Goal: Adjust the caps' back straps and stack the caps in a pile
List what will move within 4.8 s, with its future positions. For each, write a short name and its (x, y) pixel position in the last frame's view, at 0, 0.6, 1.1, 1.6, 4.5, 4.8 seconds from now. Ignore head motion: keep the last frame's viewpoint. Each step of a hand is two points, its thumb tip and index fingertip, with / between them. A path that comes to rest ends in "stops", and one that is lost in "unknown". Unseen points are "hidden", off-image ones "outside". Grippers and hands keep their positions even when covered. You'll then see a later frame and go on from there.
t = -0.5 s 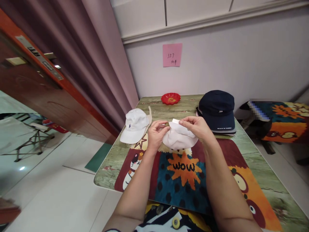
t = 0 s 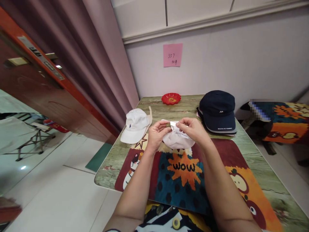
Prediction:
left hand: (172, 129)/(169, 123) (174, 133)/(173, 126) (173, 134)/(171, 128) (175, 135)/(173, 129) unknown
right hand: (177, 125)/(180, 130) (174, 128)/(177, 132) (182, 131)/(182, 133) (183, 122)/(180, 130) (195, 112)/(183, 112) (187, 117)/(178, 115)

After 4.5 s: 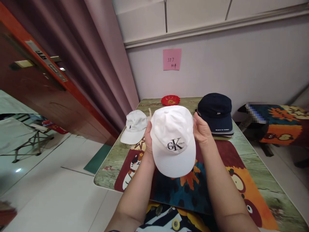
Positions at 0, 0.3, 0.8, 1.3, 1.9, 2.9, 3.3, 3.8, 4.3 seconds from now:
white cap with CK logo: (173, 139) (172, 136) (177, 126) (171, 129) (158, 119) (220, 105) (214, 106) (218, 106) (218, 110)
right hand: (193, 113)/(182, 113) (185, 118)/(177, 116) (192, 113)/(179, 112) (185, 115)/(174, 114) (178, 123)/(173, 125) (229, 117)/(230, 120) (228, 117)/(228, 119) (232, 120)/(237, 123) (226, 124)/(237, 124)

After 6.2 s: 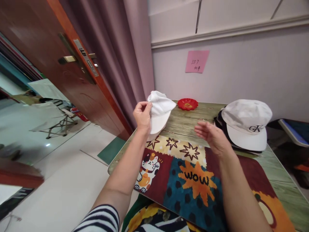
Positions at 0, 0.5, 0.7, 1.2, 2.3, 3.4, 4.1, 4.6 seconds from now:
white cap with polo player logo: (159, 112) (199, 136) (201, 135) (198, 134) (200, 145) (201, 149) stops
left hand: (151, 104)/(149, 106) (185, 128)/(182, 126) (171, 123)/(178, 128) (176, 117)/(181, 120) (195, 141)/(195, 136) (188, 132)/(188, 133) (188, 134)/(188, 131) (191, 133)/(188, 126)
right hand: (206, 122)/(199, 124) (212, 120)/(197, 116) (228, 120)/(202, 114) (217, 126)/(212, 122) (204, 136)/(202, 133) (206, 129)/(207, 129) (210, 126)/(208, 126) (204, 129)/(206, 134)

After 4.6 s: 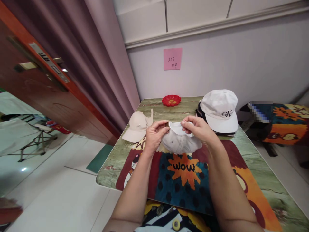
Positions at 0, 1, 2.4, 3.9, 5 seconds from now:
left hand: (170, 128)/(168, 122) (171, 130)/(171, 125) (168, 131)/(169, 128) (170, 135)/(172, 131) (172, 136)/(173, 132)
right hand: (180, 123)/(183, 127) (177, 125)/(180, 130) (174, 125)/(175, 130) (174, 131)/(176, 135) (173, 133)/(176, 137)

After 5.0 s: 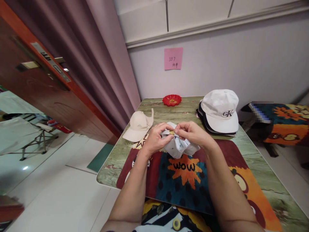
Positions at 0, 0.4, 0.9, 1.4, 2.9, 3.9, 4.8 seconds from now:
white cap with polo player logo: (179, 142) (177, 141) (176, 140) (176, 140) (166, 141) (180, 138) (183, 140)
left hand: (172, 135)/(174, 131) (171, 130)/(172, 127) (170, 129)/(169, 133) (170, 128)/(168, 133) (155, 131)/(159, 140) (153, 117)/(166, 116) (160, 123)/(172, 121)
right hand: (174, 133)/(177, 137) (178, 133)/(180, 135) (178, 127)/(179, 131) (176, 128)/(178, 133) (170, 147)/(172, 149) (202, 121)/(189, 115) (218, 112)/(196, 107)

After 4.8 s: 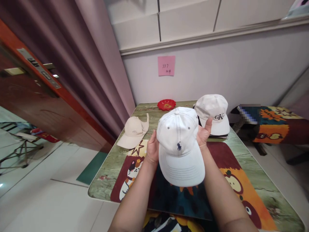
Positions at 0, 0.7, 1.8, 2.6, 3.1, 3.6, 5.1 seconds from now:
white cap with polo player logo: (180, 144) (164, 138) (209, 108) (209, 110) (209, 111) (207, 113) (211, 115)
left hand: (156, 129)/(167, 126) (150, 132)/(156, 132) (168, 145)/(171, 151) (169, 147)/(171, 152) (170, 148)/(171, 152) (171, 150)/(172, 154) (138, 129)/(132, 122)
right hand: (210, 116)/(191, 112) (181, 147)/(178, 143) (228, 119)/(227, 115) unknown

